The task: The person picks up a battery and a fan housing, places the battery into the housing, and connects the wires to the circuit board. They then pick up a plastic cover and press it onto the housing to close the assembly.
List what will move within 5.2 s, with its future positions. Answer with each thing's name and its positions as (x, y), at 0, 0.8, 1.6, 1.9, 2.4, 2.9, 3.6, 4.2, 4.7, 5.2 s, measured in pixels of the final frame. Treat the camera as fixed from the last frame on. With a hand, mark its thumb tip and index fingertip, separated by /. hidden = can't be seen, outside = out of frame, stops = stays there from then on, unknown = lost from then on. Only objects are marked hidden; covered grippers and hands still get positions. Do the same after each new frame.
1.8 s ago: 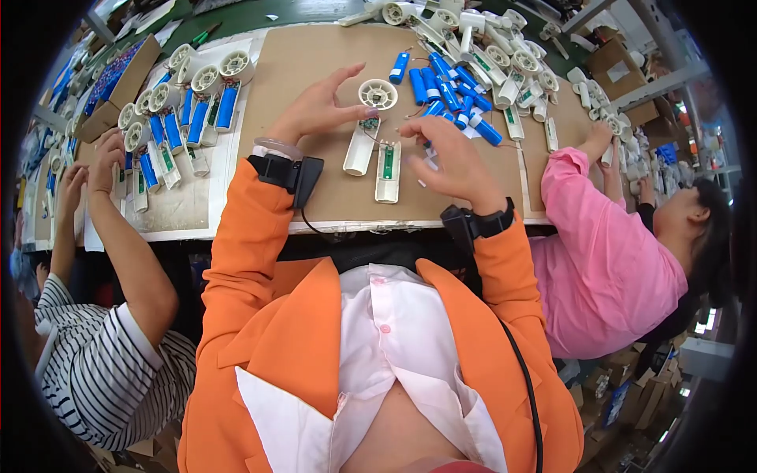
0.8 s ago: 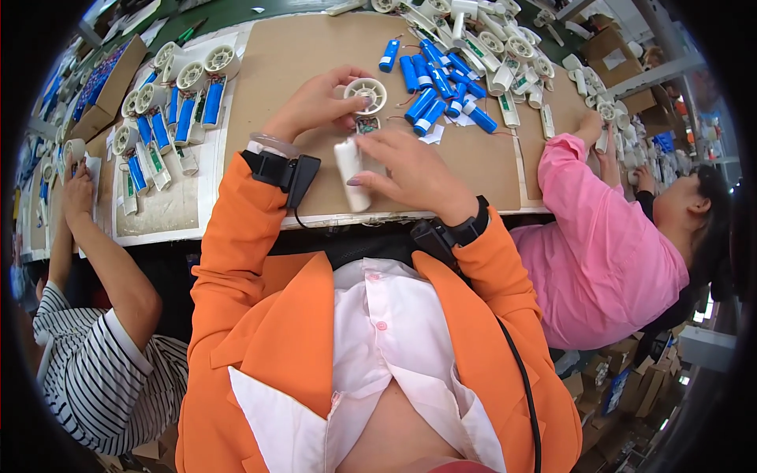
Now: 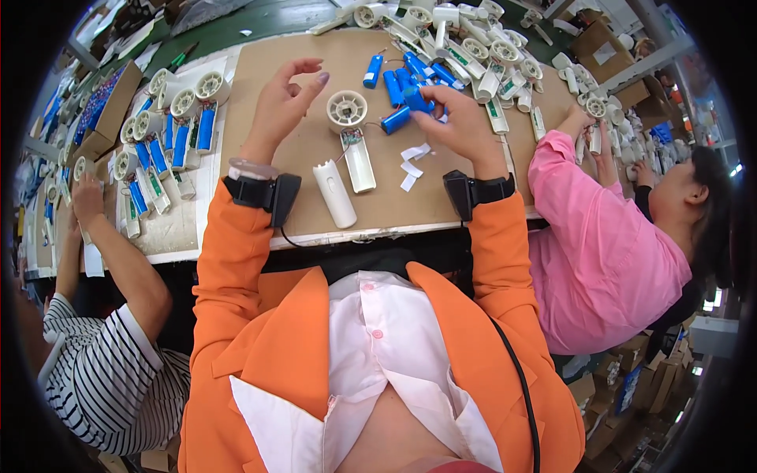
blue battery with wires: (416, 101) (361, 93) (359, 90) (360, 91) (366, 92) (365, 94) (386, 102) (365, 120) (394, 115) (364, 166)
white adhesive backing strip: hidden hidden hidden (369, 99) (383, 85) hidden hidden hidden hidden hidden
left hand: (333, 86)/(326, 70) (370, 114)/(370, 95) (364, 108)/(360, 90) (361, 108)/(357, 90) (365, 112)/(369, 72) (358, 105)/(365, 55) (357, 100)/(341, 41) (372, 114)/(359, 71) (354, 130)/(336, 57) (348, 140)/(360, 88)
right hand: (421, 117)/(415, 100) (376, 99)/(370, 86) (380, 95)/(374, 87) (378, 94)/(375, 90) (399, 81)/(397, 79) (392, 116)/(398, 76) (374, 148)/(390, 71) (368, 155)/(366, 88) (395, 155)/(397, 93) (377, 194)/(366, 141)

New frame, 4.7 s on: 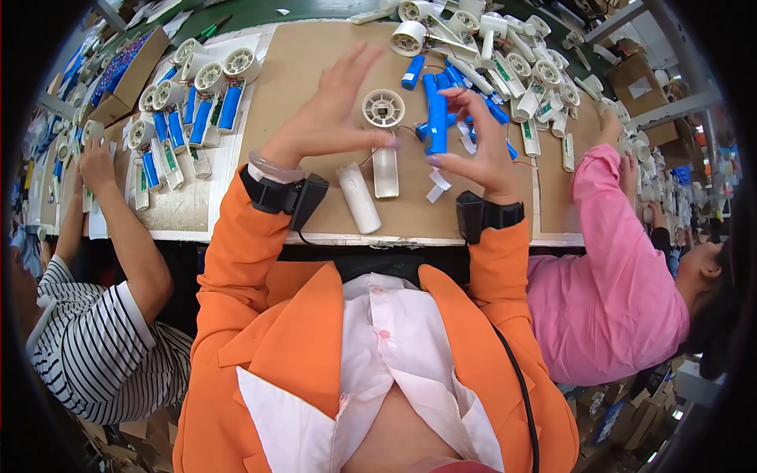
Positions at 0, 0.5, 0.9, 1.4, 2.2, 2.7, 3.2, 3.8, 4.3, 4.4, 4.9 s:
blue battery with wires: (435, 122) (396, 168) (395, 167) (392, 165) (389, 166) (390, 170) stops
left hand: (387, 129)/(380, 50) (378, 137)/(399, 85) (376, 132)/(402, 87) (389, 145)/(401, 88) (394, 144)/(401, 89) (391, 142)/(402, 85) (385, 140)/(400, 85) unknown
right hand: (427, 163)/(439, 98) (402, 199)/(398, 142) (400, 195)/(398, 140) (398, 194)/(398, 132) (387, 173)/(394, 130) (394, 139)/(392, 126) (415, 146)/(411, 135) (401, 132)/(399, 130) (414, 141)/(408, 132) (415, 135)/(409, 125) (402, 134)/(401, 130)

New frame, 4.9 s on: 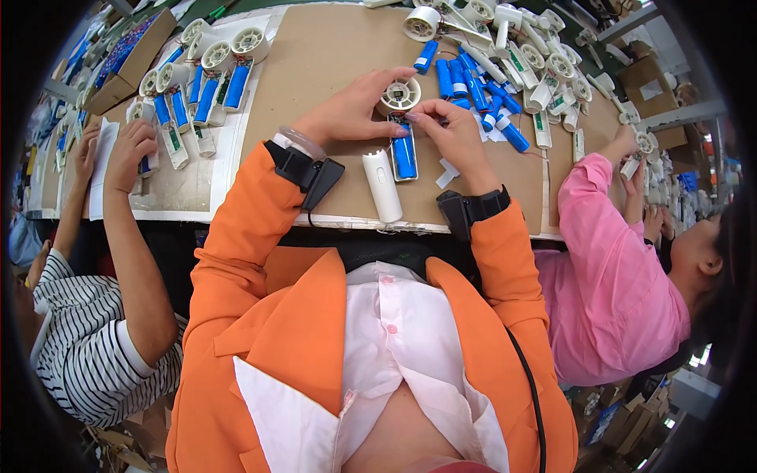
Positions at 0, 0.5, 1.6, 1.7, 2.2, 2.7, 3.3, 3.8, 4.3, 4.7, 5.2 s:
white fan housing: (401, 117) (401, 117) (399, 116) (398, 117) (399, 117) (399, 119) (403, 119) (403, 120) (405, 118) (366, 88) (253, 55)
white handle cover with circuit board: (382, 186) (382, 186) (382, 186) (382, 186) (382, 186) (382, 186) (382, 186) (382, 186) (388, 198) (333, 168) (272, 135)
blue battery with wires: (405, 153) (404, 153) (403, 154) (403, 153) (402, 153) (402, 153) (403, 155) (403, 154) (403, 152) (356, 109) (291, 94)
left hand: (403, 133)/(413, 73) (404, 134)/(415, 73) (405, 134)/(415, 72) (405, 134)/(415, 72) (389, 127)/(413, 70) (388, 127)/(415, 71) (403, 131)/(414, 74) (390, 115)/(392, 53) (413, 146)/(401, 76) (346, 120)/(362, 80) (257, 82)/(266, 44)
right hand: (412, 120)/(411, 116) (425, 122)/(423, 117) (417, 121)/(420, 117) (418, 121)/(420, 117) (422, 124)/(422, 114) (414, 124)/(415, 118) (438, 105)/(436, 98) (411, 141)/(406, 129) (428, 124)/(425, 114) stops

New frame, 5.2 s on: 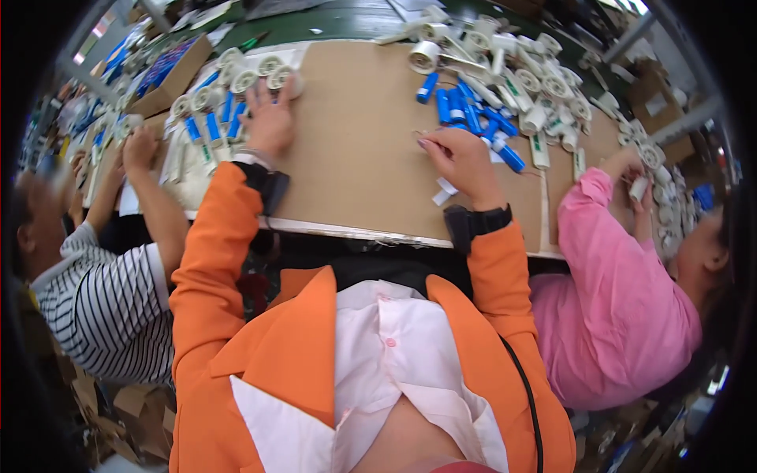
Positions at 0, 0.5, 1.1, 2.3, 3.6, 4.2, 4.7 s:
white handle cover with circuit board: (294, 155) (253, 132) stops
blue battery with wires: (310, 120) (263, 110) stops
white fan housing: (438, 59) (438, 59) (425, 34) (394, 130) (394, 141) stops
white handle cover with circuit board: hidden hidden (441, 99) (355, 149) (363, 145) stops
blue battery with wires: (453, 129) (453, 129) (453, 129) (440, 136) (393, 85) stops
left hand: (284, 110)/(292, 77) (324, 93)/(317, 49) (436, 116)/(404, 56) (372, 143)/(384, 117) (398, 84)/(399, 80) (404, 88)/(401, 81) (407, 89)/(399, 81)
right hand: (427, 144)/(429, 138) (472, 72)/(477, 57) (456, 59)/(454, 47) (456, 142)/(444, 127) (412, 124)/(413, 97) (419, 115)/(413, 103) (420, 114)/(415, 105)

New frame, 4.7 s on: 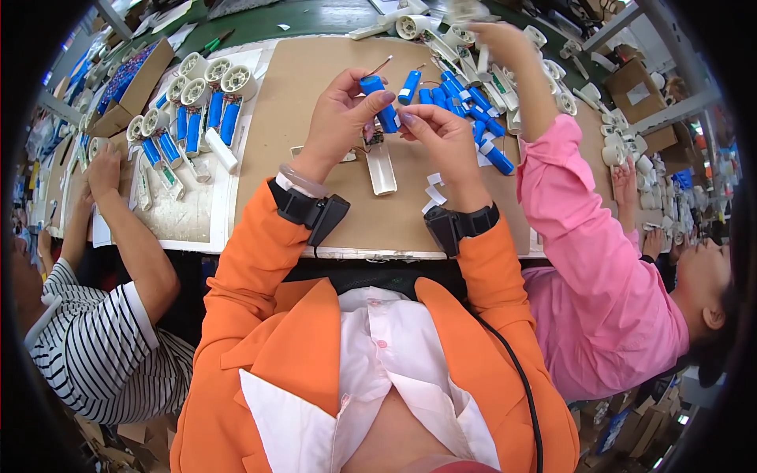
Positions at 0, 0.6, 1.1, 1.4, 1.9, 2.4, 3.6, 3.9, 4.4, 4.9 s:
blue battery with wires: (380, 103) (380, 103) (381, 106) (388, 105) (401, 118) (400, 131) (391, 157) (394, 146) (427, 159) (400, 159)
white adhesive backing strip: hidden (399, 121) (404, 116) (407, 113) (419, 153) (422, 154) (422, 154) (422, 154) (422, 154) hidden
left hand: (390, 93)/(380, 83) (394, 97)/(378, 85) (399, 101)/(381, 88) (387, 92)/(385, 83) (372, 95)/(397, 81) (384, 108)/(410, 93) (373, 144)/(387, 92) (372, 137)/(387, 93) (377, 142)/(384, 94) (380, 118)/(385, 106)
right hand: (404, 118)/(397, 109) (404, 118)/(398, 110) (401, 121)/(398, 114) (419, 112)/(417, 108) (415, 157)/(423, 97) (395, 173)/(410, 99) (408, 186)/(399, 126) (406, 174)/(404, 113) (444, 193)/(431, 136) (416, 192)/(411, 132)

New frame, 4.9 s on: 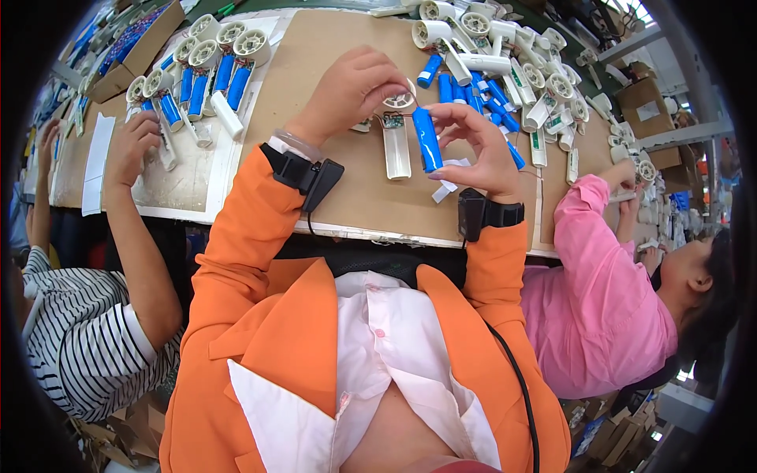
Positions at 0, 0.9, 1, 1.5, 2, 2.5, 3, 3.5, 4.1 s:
blue battery with wires: (427, 140) (405, 151) (406, 150) (399, 150) stops
left hand: (401, 97)/(408, 86) (394, 115)/(402, 65) (390, 115)/(401, 65) (382, 114)/(404, 65) (400, 139)/(405, 70) (401, 137)/(407, 71) (375, 79)/(373, 58) (372, 109)/(375, 104) (386, 93)/(392, 86)
right hand: (432, 176)/(433, 115) (410, 177)/(407, 124) (410, 177)/(406, 125) (402, 177)/(399, 127) (396, 177)/(398, 123) (397, 157)/(402, 126) (412, 133)/(408, 123) (405, 138)/(406, 124) (403, 114)/(407, 97)

